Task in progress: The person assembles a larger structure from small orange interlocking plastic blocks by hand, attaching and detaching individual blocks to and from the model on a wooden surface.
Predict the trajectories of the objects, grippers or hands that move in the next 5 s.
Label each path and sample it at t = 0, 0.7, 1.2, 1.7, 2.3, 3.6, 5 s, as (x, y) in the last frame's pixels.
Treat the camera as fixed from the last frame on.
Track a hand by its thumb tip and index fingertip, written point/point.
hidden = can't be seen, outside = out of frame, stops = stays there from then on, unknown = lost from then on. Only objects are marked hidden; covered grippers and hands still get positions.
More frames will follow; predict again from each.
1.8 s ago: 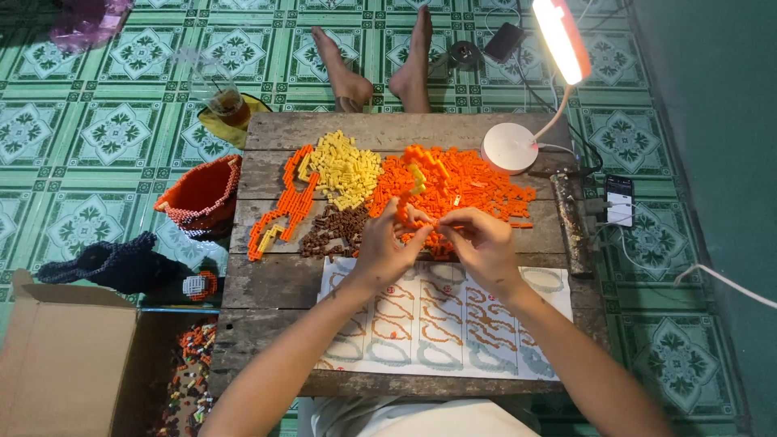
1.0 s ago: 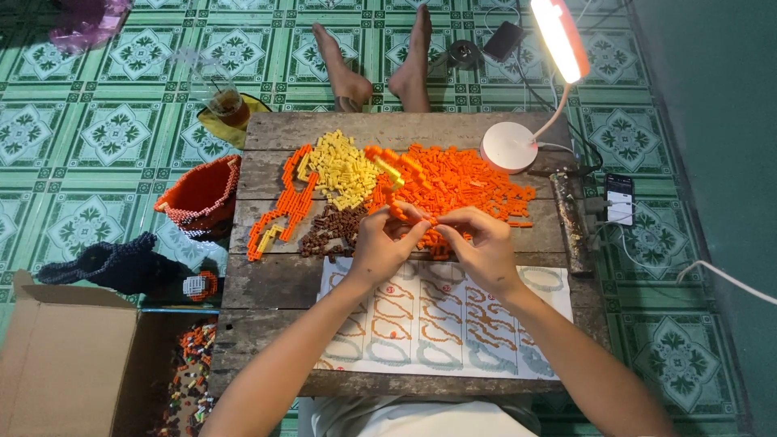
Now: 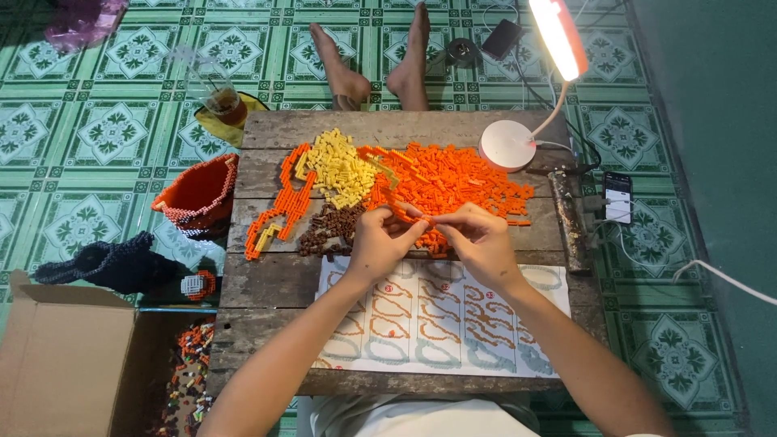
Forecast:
small orange and yellow block assembly: (391, 189) (392, 190) (396, 194) (399, 196) (400, 198) (393, 199) (395, 210)

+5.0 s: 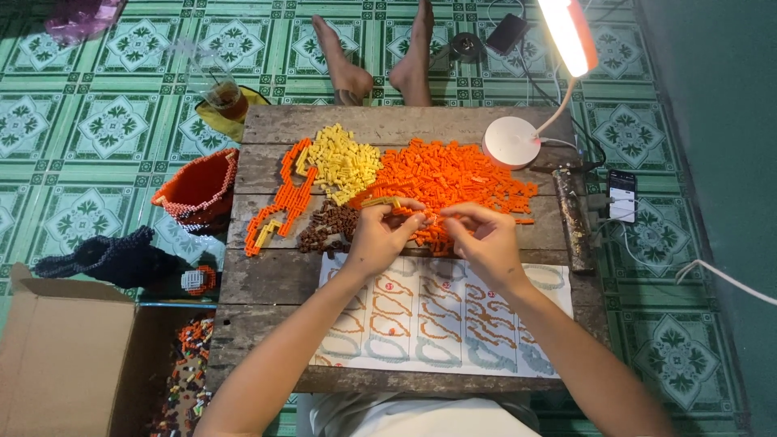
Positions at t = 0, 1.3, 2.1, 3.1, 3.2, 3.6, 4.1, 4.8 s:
small orange and yellow block assembly: (396, 204) (400, 204) (415, 221) stops

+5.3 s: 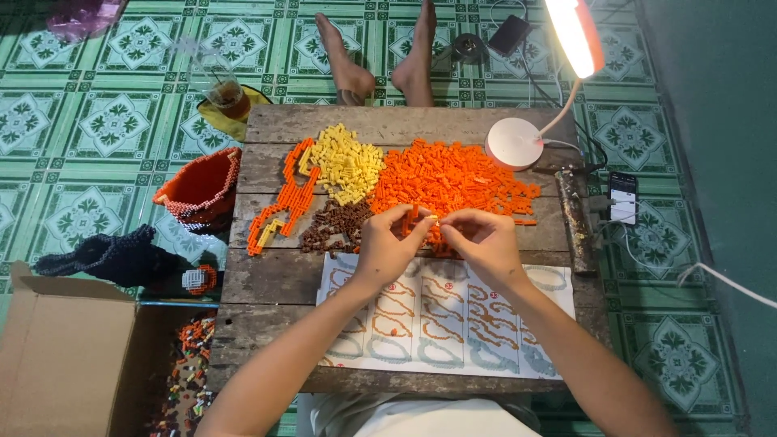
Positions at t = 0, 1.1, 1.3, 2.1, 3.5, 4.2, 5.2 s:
small orange and yellow block assembly: (422, 218) (432, 220) (431, 219) (434, 214) (436, 215) (435, 210) (439, 208)
small bunch of yellow blocks: hidden (440, 222) (438, 222) (438, 221) (437, 224) (460, 231) (464, 234)
right hand: (440, 230)/(440, 222) (452, 217)/(445, 205) (448, 221)/(440, 209) (443, 224)/(440, 216) (456, 225)/(445, 218) (466, 215)/(448, 217) (465, 214)/(448, 213)

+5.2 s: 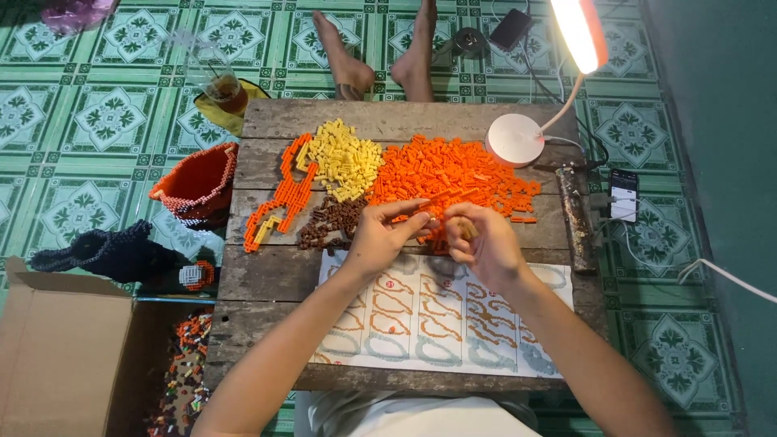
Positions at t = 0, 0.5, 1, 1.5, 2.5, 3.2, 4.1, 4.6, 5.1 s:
small orange and yellow block assembly: (439, 204) (442, 213) (456, 220) (464, 273) (431, 272) (412, 225) (443, 205) (448, 217) (403, 223)
small bunch of yellow blocks: (465, 231) (473, 223) (481, 216) (489, 208) hidden hidden hidden hidden hidden
left hand: (426, 216)/(427, 199) (430, 224)/(430, 205) (430, 235)/(436, 217) (434, 266)/(447, 260) (403, 261)/(393, 271) (393, 229)/(397, 232) (429, 226)/(426, 212) (433, 233)/(437, 219) (427, 227)/(428, 219)
right hand: (465, 211)/(448, 210) (434, 231)/(434, 219) (452, 227)/(446, 214) (492, 199)/(487, 203) (350, 145)/(356, 151) (322, 146)/(303, 144) (434, 225)/(433, 214) (449, 217)/(451, 209) (437, 228)/(440, 217)

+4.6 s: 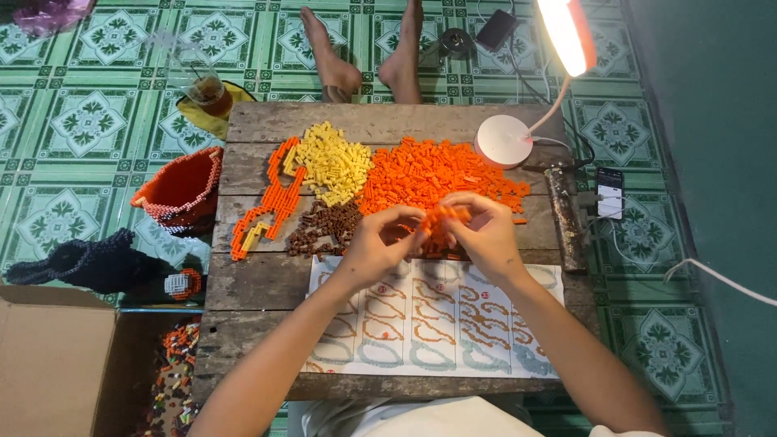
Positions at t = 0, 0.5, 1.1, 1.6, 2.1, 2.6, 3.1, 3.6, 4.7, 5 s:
small orange and yellow block assembly: (442, 216) (396, 223) (400, 220) (397, 218) (404, 216) (399, 213) (405, 217) (406, 215) (418, 226) (422, 218)
left hand: (427, 233)/(430, 218) (420, 226)/(422, 219) (421, 225)/(421, 217) (416, 223)/(414, 219) (418, 225)/(416, 219) (412, 220)/(415, 212) (418, 220)/(417, 221) (416, 219)/(414, 212) (423, 236)/(430, 225) (418, 219)/(421, 216)
right hand: (442, 217)/(444, 208) (431, 228)/(433, 217) (437, 220)/(435, 215) (435, 228)/(433, 216) (436, 227)/(431, 218) (443, 218)/(433, 210) (430, 229)/(428, 221) (435, 226)/(430, 217) (439, 224)/(435, 206) (429, 231)/(429, 213)

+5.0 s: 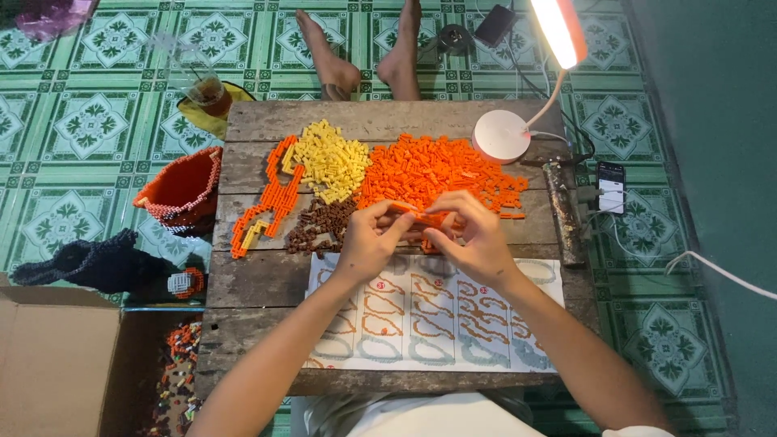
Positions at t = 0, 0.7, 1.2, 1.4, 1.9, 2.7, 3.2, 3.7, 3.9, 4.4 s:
left hand: (416, 216)/(419, 214) (415, 225)/(417, 214) (413, 219)/(421, 208) (416, 220)/(421, 209) (417, 226)/(415, 217) (418, 225)/(425, 214) (422, 228)/(423, 220) (363, 185)/(371, 176) (312, 201)/(290, 191) (294, 186)/(280, 179)
right hand: (426, 229)/(426, 211) (433, 226)/(433, 218) (434, 216)/(428, 199) (432, 223)/(429, 211) (435, 215)/(426, 200) (444, 205)/(438, 189) (432, 222)/(428, 220) (445, 212)/(433, 208) (437, 217)/(427, 215) (438, 219)/(428, 216)

